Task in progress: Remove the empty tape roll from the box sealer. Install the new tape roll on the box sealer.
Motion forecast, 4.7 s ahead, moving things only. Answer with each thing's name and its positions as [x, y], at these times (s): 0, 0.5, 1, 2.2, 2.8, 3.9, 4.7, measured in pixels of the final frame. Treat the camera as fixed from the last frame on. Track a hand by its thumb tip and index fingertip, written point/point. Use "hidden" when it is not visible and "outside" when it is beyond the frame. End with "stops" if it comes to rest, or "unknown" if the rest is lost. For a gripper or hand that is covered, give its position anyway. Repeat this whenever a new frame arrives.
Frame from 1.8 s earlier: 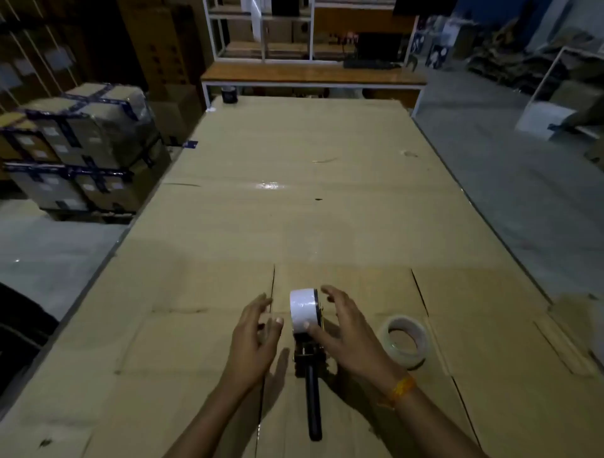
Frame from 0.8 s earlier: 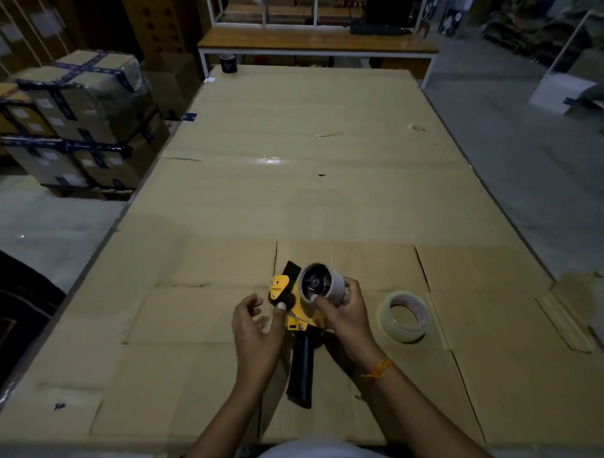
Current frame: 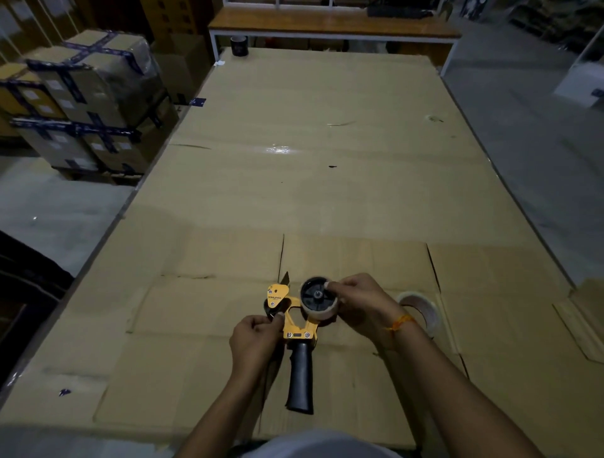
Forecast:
yellow and black tape dispenser: [299, 330] [306, 328] [303, 326] [304, 331] [305, 334] [312, 320] [309, 324]
empty white tape core: [319, 297] [322, 298] [324, 300] [325, 299] [323, 295] [374, 265] [392, 259]
left hand: [280, 315]/[274, 324] [301, 310]/[298, 330] [308, 303]/[312, 317] [314, 312]/[323, 315] [318, 308]/[322, 312] [325, 295]/[324, 309] [299, 341]/[302, 346]
right hand: [326, 285]/[331, 299] [331, 293]/[340, 299] [337, 295]/[347, 299] [335, 296]/[344, 297] [329, 292]/[343, 284] [384, 264]/[394, 270] [398, 302]/[444, 282]

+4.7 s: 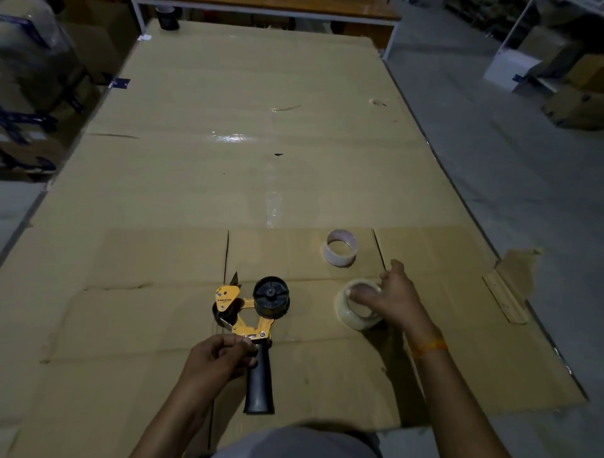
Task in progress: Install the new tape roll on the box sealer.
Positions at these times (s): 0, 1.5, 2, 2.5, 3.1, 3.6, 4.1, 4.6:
yellow and black tape dispenser: [255, 327] [253, 334] [257, 332] [258, 332] [260, 332] [259, 333] [258, 331] [242, 332]
full clear tape roll: [360, 304] [266, 291] [270, 291] [271, 294] stops
left hand: [245, 347]/[248, 351] [234, 287]/[233, 285] [256, 280]/[251, 286] [253, 284]/[246, 283] [254, 292]/[245, 292] [242, 305]/[244, 295] [241, 322]/[236, 316] [209, 336]/[214, 319]
right hand: [344, 293]/[388, 268] [249, 310]/[283, 279] [286, 274]/[291, 281] [283, 278]/[287, 282] [287, 291]/[297, 291] [271, 314]/[287, 286] [280, 309]/[285, 272] [225, 353]/[226, 319]

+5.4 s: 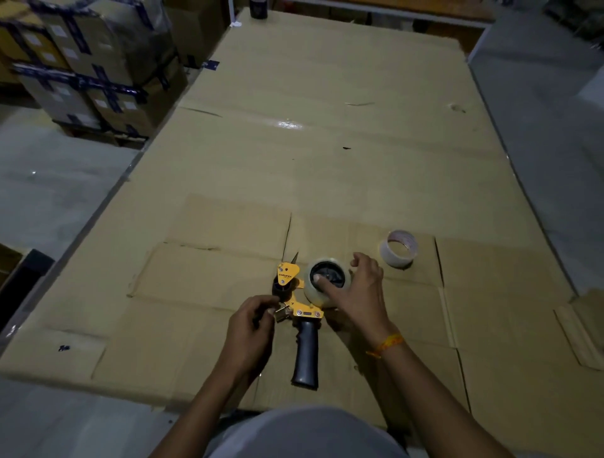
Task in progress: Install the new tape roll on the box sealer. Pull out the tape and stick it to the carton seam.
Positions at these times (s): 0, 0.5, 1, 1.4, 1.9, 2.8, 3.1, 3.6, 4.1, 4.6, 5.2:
yellow and black tape dispenser: [304, 309] [304, 309] [305, 309] [306, 308] [312, 312] [309, 310] [308, 309] [304, 308] [304, 309] [304, 309] [321, 307]
full clear tape roll: [327, 281] [324, 279] [322, 281] [324, 281] [325, 281] [324, 284] [324, 283] [323, 285] [323, 284] [323, 280] [318, 272]
left hand: [269, 311]/[280, 301] [265, 318]/[284, 309] [275, 301]/[284, 297] [289, 292]/[291, 293] [300, 290]/[293, 284] [298, 290]/[294, 293] [298, 287]/[294, 285] [286, 295]/[282, 290] [279, 294]/[274, 294] [278, 299]/[271, 303] [260, 310]/[261, 310]
right hand: [319, 279]/[353, 256] [314, 304]/[332, 234] [325, 311]/[317, 242] [325, 306]/[321, 243] [333, 304]/[324, 242] [339, 303]/[319, 245] [344, 300]/[318, 249] [338, 293]/[312, 250] [333, 303]/[323, 247] [295, 346]/[303, 338] [344, 328]/[351, 325]

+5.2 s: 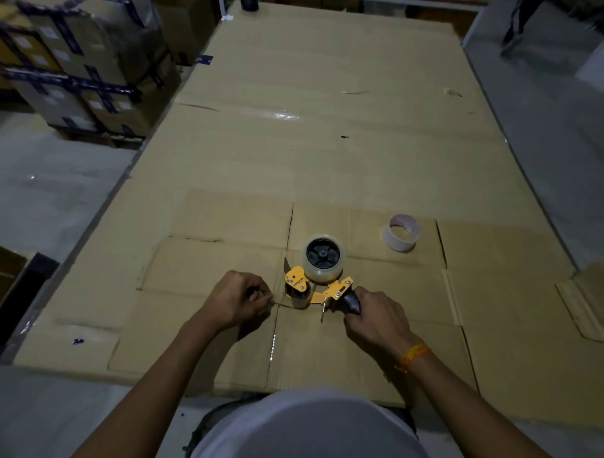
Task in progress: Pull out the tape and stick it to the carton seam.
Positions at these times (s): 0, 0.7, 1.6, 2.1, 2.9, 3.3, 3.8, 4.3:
left hand: [268, 297]/[268, 297] [274, 285]/[276, 286] [282, 278]/[282, 271] [282, 281]/[283, 277] [274, 286]/[280, 280] [275, 283]/[273, 279] [272, 285]/[272, 280] [258, 272]/[256, 274]
right hand: [351, 311]/[357, 308] [357, 307]/[359, 296] [344, 317]/[345, 262] [332, 301]/[345, 255] [331, 301]/[354, 252] stops

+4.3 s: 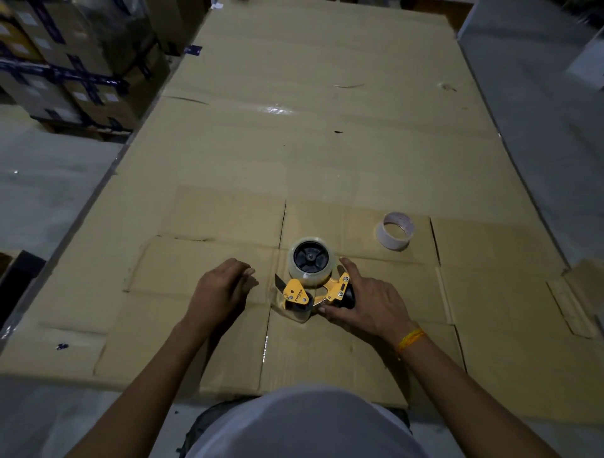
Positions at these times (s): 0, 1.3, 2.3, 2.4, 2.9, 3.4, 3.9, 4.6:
yellow and black tape dispenser: [327, 293] [338, 304] [425, 370] [422, 371] [427, 413] outside outside outside
full clear tape roll: [311, 261] [332, 259] [494, 384] [488, 383] [474, 422] outside [483, 449] outside
left hand: [250, 272]/[248, 274] [267, 280]/[272, 298] [414, 287]/[405, 293] [419, 290]/[410, 297] [419, 322]/[387, 326] [436, 372]/[428, 372] [430, 368]/[423, 367] [433, 389]/[425, 383]
right hand: [323, 304]/[346, 254] [340, 327]/[347, 332] [394, 392]/[408, 375] [395, 395]/[407, 384] [412, 443]/[420, 436] outside outside outside

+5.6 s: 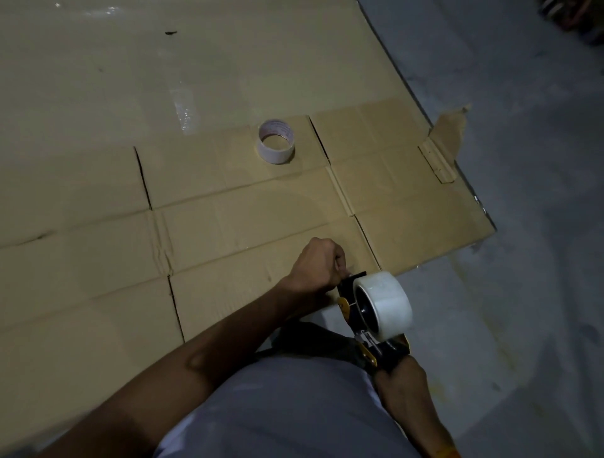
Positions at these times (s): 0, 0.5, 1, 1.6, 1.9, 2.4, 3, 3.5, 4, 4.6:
yellow and black tape dispenser: [368, 338] [373, 337] [393, 332] [380, 336] [374, 338] [370, 338] [376, 328] [370, 357] [412, 333] [389, 278]
full clear tape roll: [381, 306] [376, 298] [419, 292] [401, 301] [390, 302] [376, 307] [367, 293] [396, 332] [469, 327] [430, 247]
left hand: [344, 274]/[340, 276] [336, 272]/[339, 276] [350, 279]/[338, 276] [347, 276]/[339, 275] [344, 274]/[340, 276] [348, 274]/[340, 274] [335, 272]/[341, 271] [352, 276]/[339, 273] [352, 277]/[334, 271] [331, 242]/[330, 245]
right hand: [375, 372]/[383, 376] [376, 371]/[384, 375] [372, 347]/[392, 375] [391, 348]/[387, 339] [389, 341]/[381, 338] [368, 348]/[381, 355] [368, 334]/[377, 355] [385, 370]/[382, 392] [413, 345]/[405, 367] [400, 281]/[390, 296]

